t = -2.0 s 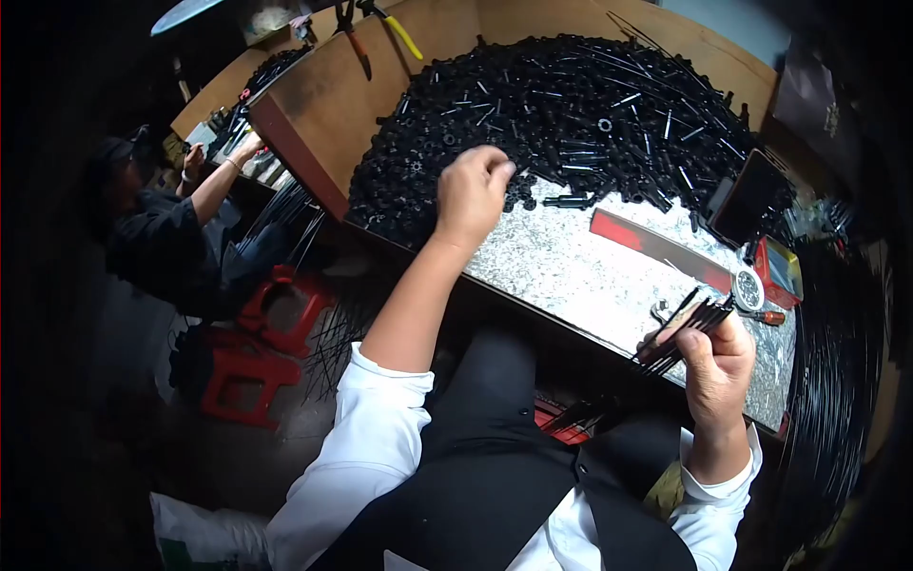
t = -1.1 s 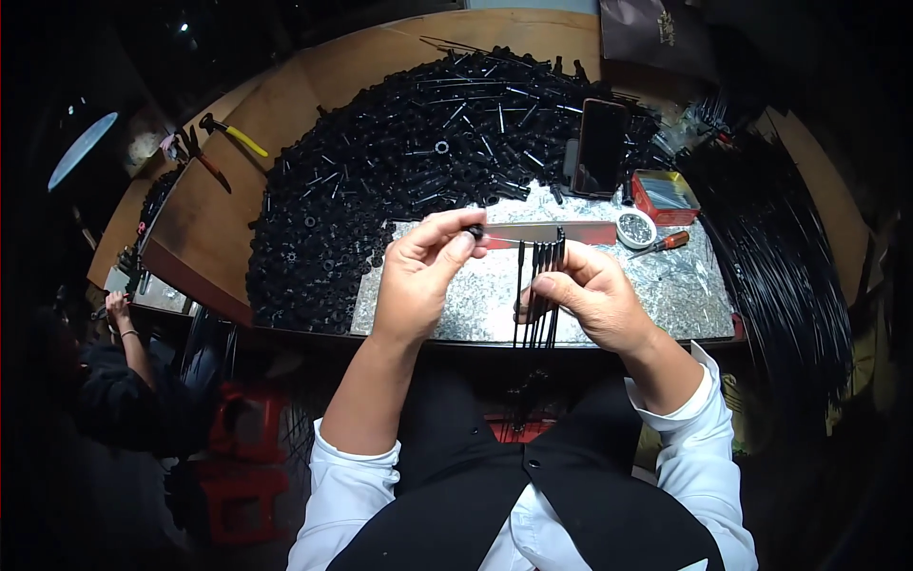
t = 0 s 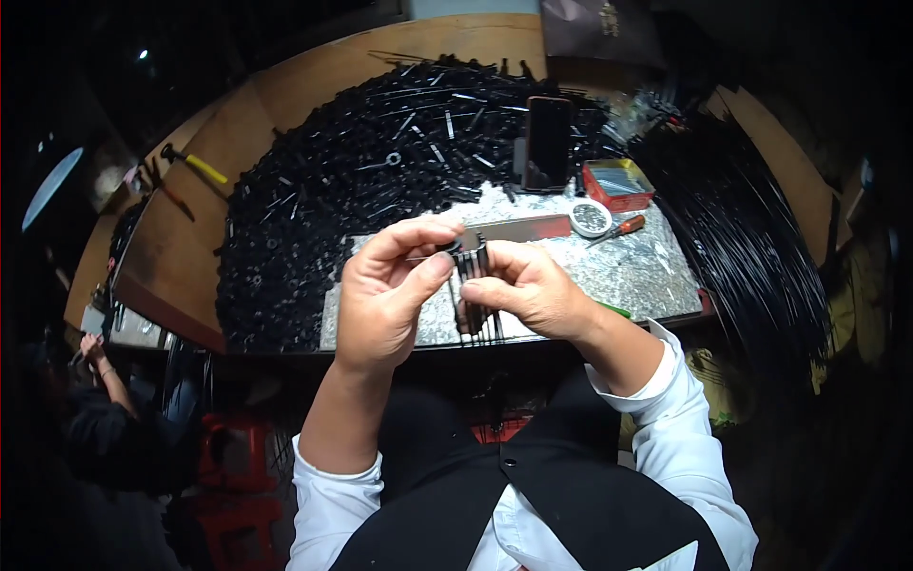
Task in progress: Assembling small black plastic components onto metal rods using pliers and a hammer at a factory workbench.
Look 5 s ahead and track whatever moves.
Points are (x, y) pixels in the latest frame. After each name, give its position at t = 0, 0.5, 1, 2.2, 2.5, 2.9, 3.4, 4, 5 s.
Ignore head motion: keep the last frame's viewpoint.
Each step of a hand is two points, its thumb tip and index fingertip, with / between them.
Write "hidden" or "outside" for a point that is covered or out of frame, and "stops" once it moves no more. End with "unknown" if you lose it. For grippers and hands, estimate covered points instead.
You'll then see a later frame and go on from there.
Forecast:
short-looking bundle of black ribs threaded on a wire: (475, 290) (461, 321) (500, 323) (490, 322) (479, 323) (467, 315) (449, 325) (461, 328) (433, 331)
black plastic tubular runner: (451, 248) (436, 261) (474, 267) (465, 265) (452, 276) (438, 283) (428, 301) (445, 300) (418, 309)
left hand: (444, 265)/(447, 231) (412, 268)/(420, 243) (465, 272)/(485, 244) (453, 267)/(478, 230) (441, 276)/(459, 248) (436, 291)/(446, 269) (425, 304)/(439, 286) (432, 304)/(441, 283) (428, 310)/(427, 294)
right hand: (466, 285)/(468, 293) (455, 297)/(462, 311) (488, 305)/(475, 313) (480, 324)/(489, 313) (472, 327)/(483, 317) (460, 326)/(474, 317) (451, 340)/(450, 331) (451, 334)/(457, 331) (423, 339)/(444, 336)

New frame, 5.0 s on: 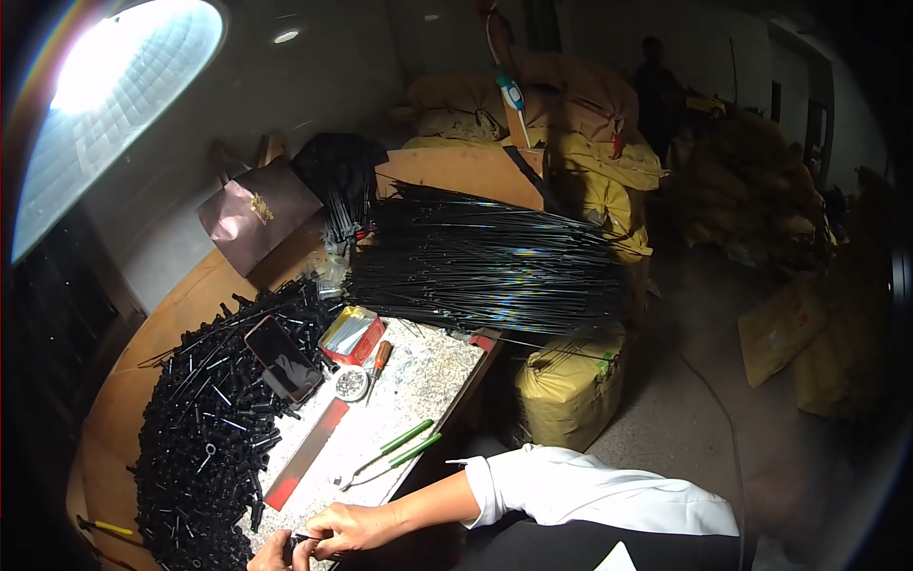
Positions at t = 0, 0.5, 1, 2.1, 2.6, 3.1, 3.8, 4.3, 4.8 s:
black plastic tubular runner: (292, 542) (287, 537) (292, 547) (297, 562) hidden hidden (289, 569) (298, 567) outside
green-handled pliers: (384, 458) (384, 458) (384, 458) (384, 458) (384, 458) (384, 458) (384, 458) (385, 450) (370, 472)
left hand: (298, 538)/(288, 530) (290, 536)/(283, 523) (318, 539)/(296, 524) (316, 561)/(307, 545) (296, 557)/(276, 549) (292, 554)/(277, 551) (304, 553)/(289, 548) (310, 553)/(286, 550) (306, 567)/(299, 567)
right hand: (318, 555)/(331, 542) (323, 550)/(333, 542) (331, 553)/(337, 547) (342, 563)/(346, 555) (350, 482)/(348, 470) (367, 466)/(371, 445) (373, 473)/(373, 449) (392, 474)/(390, 454) (405, 471)/(408, 463)

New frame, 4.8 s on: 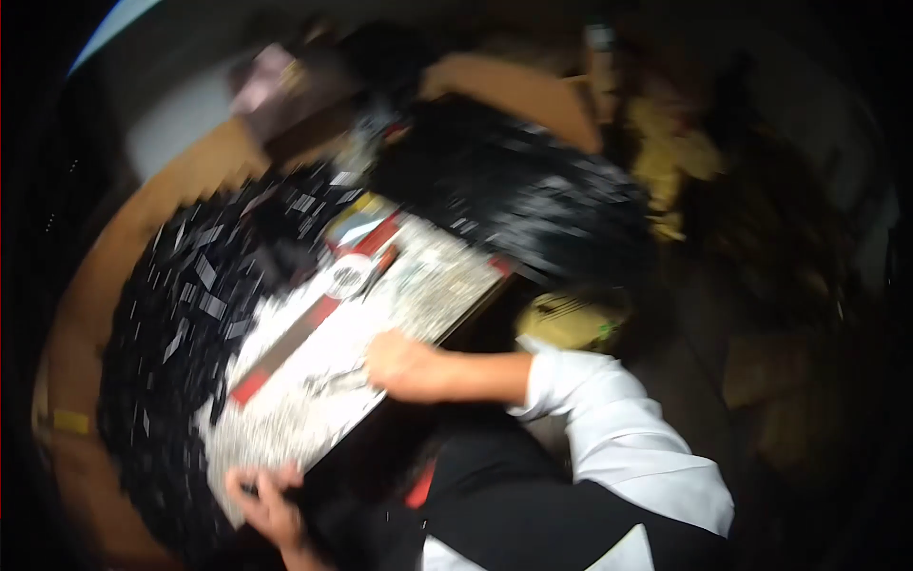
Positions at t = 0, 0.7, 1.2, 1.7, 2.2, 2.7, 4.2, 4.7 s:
black plastic tubular runner: (250, 488) (282, 469) (289, 466) (298, 479) (296, 480) (296, 478) (308, 464) (306, 476)
green-handled pliers: (359, 377) (277, 429) (284, 446) (318, 462) (323, 475) (322, 478) (329, 461) (329, 344)
left hand: (261, 471)/(254, 469) (332, 459)/(275, 445) (329, 441)/(289, 440) (349, 479)/(308, 455) (337, 492)/(317, 458) (348, 503)/(318, 459) (355, 463)/(317, 442) (353, 479)/(305, 445)
right hand: (389, 382)/(394, 374) (341, 372)/(330, 353) (357, 394)/(348, 374) (398, 428)/(396, 410) (415, 464)/(384, 430) (412, 456)/(379, 427) (402, 441)/(391, 431) (384, 327)/(383, 323)

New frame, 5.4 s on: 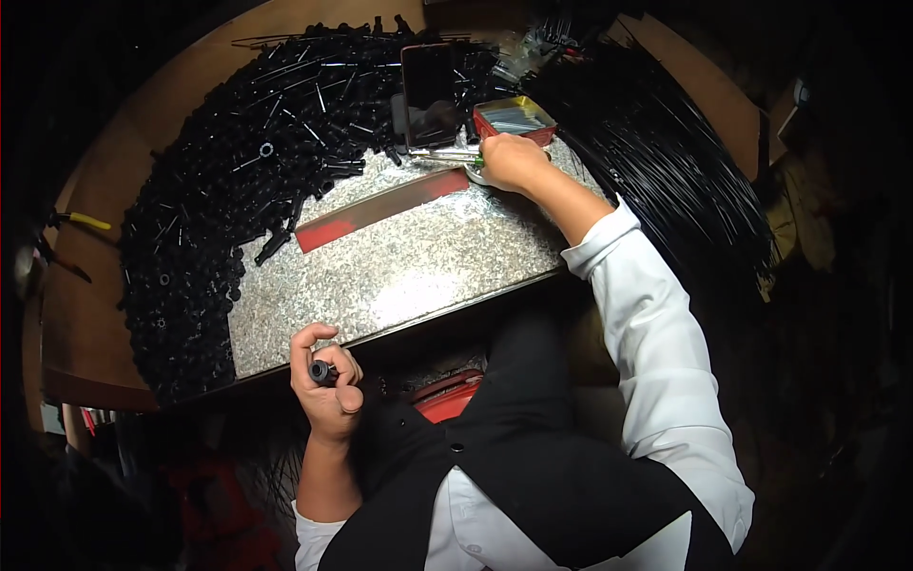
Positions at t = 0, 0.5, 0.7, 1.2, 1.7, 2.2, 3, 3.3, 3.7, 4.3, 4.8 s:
black plastic tubular runner: (322, 373) (328, 370) (327, 371) (330, 363) (327, 368) (330, 369) (339, 371) (340, 372) stops
green-handled pliers: (451, 158) (449, 157) (443, 158) (402, 183) (448, 137) (457, 123) (354, 352) (353, 348) (349, 372) (369, 329) (379, 332)
left hand: (355, 397)/(331, 330) (368, 392)/(331, 324) (366, 394)/(328, 325) (369, 386)/(332, 318) (365, 387)/(328, 323) (368, 388)/(332, 323) (384, 397)/(368, 343) (395, 407)/(331, 321) (398, 404)/(391, 353) (404, 405)/(339, 323) (402, 400)/(340, 320)
right hand: (495, 164)/(496, 161) (492, 165)/(492, 162) (486, 162)/(486, 162) (452, 191)/(443, 178) (489, 157)/(481, 147) (493, 151)/(493, 145) (368, 362)/(367, 347) (364, 366)/(364, 349) (379, 371)/(372, 353) (369, 359)/(374, 356) (357, 364)/(363, 357)

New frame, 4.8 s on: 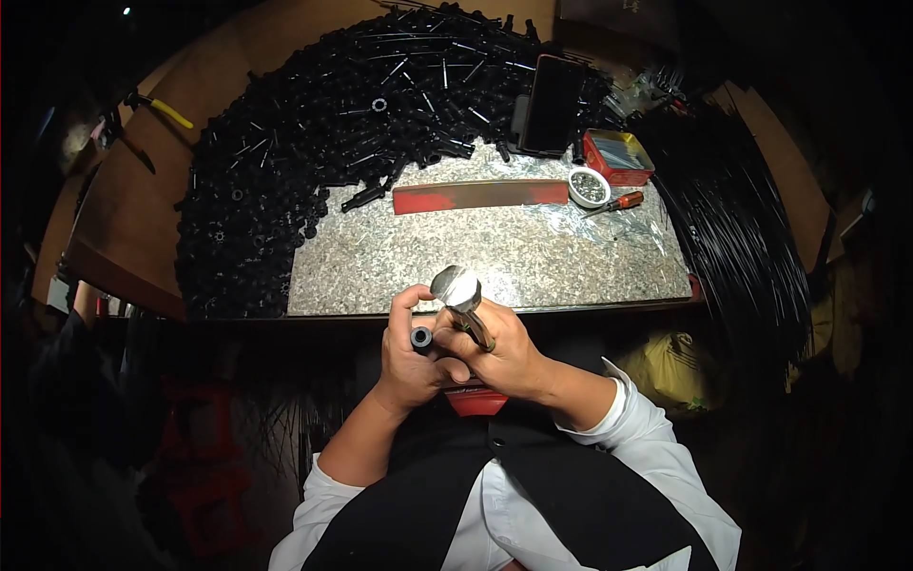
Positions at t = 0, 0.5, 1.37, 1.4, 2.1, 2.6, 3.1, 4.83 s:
black plastic tubular runner: (422, 338) (421, 336) (377, 330) (375, 328) (404, 329) (409, 327) (404, 325) hidden
green-handled pliers: (466, 311) (487, 317) (458, 285) (458, 296) (478, 333) (485, 331) (477, 336) (571, 267)
left hand: (472, 382)/(425, 288) (476, 373)/(424, 284) (422, 363)/(395, 283) (421, 362)/(395, 283) (470, 355)/(424, 295) (475, 345)/(424, 294) (468, 345)/(418, 292) (121, 352)/(135, 327)
right hand: (436, 335)/(441, 331) (443, 337)/(434, 322) (481, 351)/(467, 303) (487, 352)/(469, 301) (530, 341)/(489, 305) (531, 337)/(493, 301) (528, 346)/(485, 304) (692, 214)/(694, 194)

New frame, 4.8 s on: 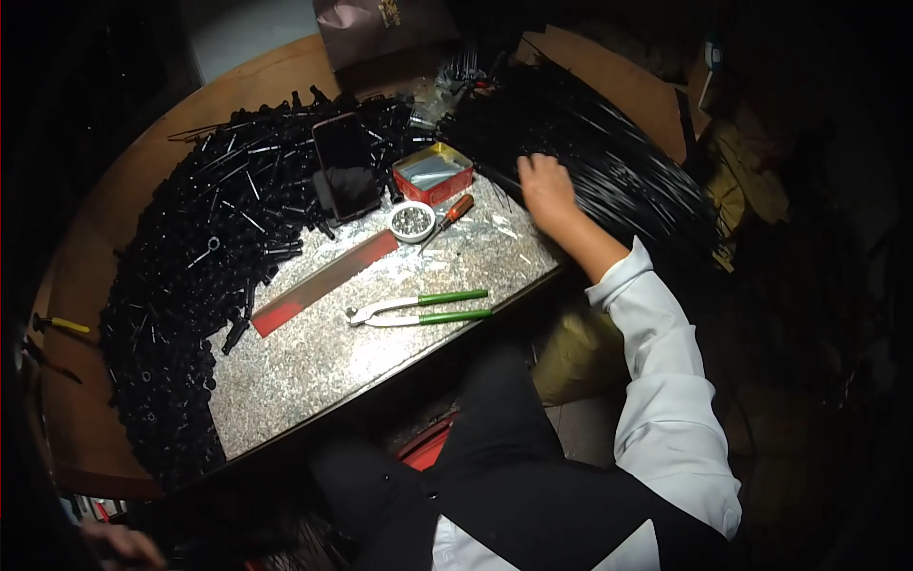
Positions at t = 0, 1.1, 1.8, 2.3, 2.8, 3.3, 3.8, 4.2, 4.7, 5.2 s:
bunch of long black metal rods: hidden (580, 149) (586, 105) (554, 85) (606, 88) (596, 87) (511, 41) (465, 52) (257, 245) (227, 362)
left hand: (122, 539)/(121, 519) (290, 467)/(280, 467) (311, 471)/(292, 456) (332, 464)/(313, 435) (333, 469)/(314, 440) (336, 471)/(316, 442) (327, 466)/(307, 439) (324, 444)/(297, 412) (323, 307)/(186, 270) (201, 317)/(181, 302)
right hand: (532, 181)/(525, 162) (555, 140)/(564, 140) (544, 91)/(561, 106) (530, 66)/(537, 86) (585, 60)/(584, 80) (578, 61)/(578, 77) (478, 24)/(487, 37) (440, 36)/(450, 57) (260, 276)/(287, 282) (289, 435)/(284, 405)

